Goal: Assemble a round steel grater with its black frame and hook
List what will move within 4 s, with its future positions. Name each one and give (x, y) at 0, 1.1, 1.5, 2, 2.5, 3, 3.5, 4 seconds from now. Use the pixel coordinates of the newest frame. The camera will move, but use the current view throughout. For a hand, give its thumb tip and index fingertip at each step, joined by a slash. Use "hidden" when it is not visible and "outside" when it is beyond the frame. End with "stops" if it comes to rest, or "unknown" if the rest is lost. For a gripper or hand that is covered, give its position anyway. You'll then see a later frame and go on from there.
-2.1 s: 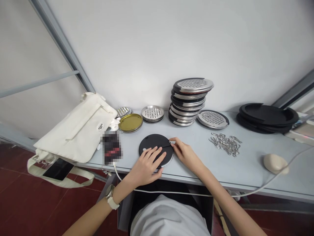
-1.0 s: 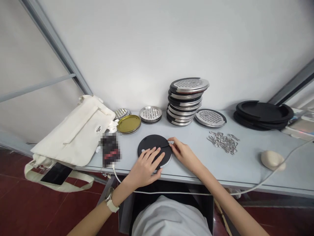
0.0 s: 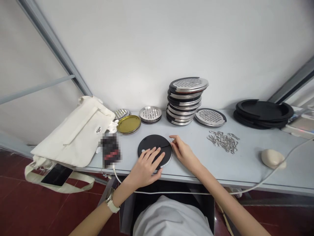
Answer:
left hand: (160, 168)/(165, 154) (133, 159)/(128, 166) (114, 168)/(109, 174) (110, 171)/(106, 169) (110, 170)/(104, 172) (109, 171)/(103, 172) (110, 169)/(108, 172) (112, 170)/(107, 175)

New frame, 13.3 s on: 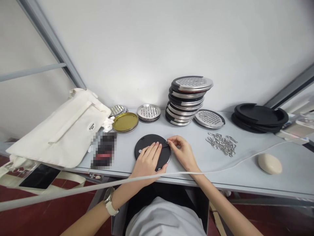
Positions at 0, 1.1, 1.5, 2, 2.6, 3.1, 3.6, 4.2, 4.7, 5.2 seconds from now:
right hand: (169, 141)/(168, 141) (170, 148)/(168, 144) stops

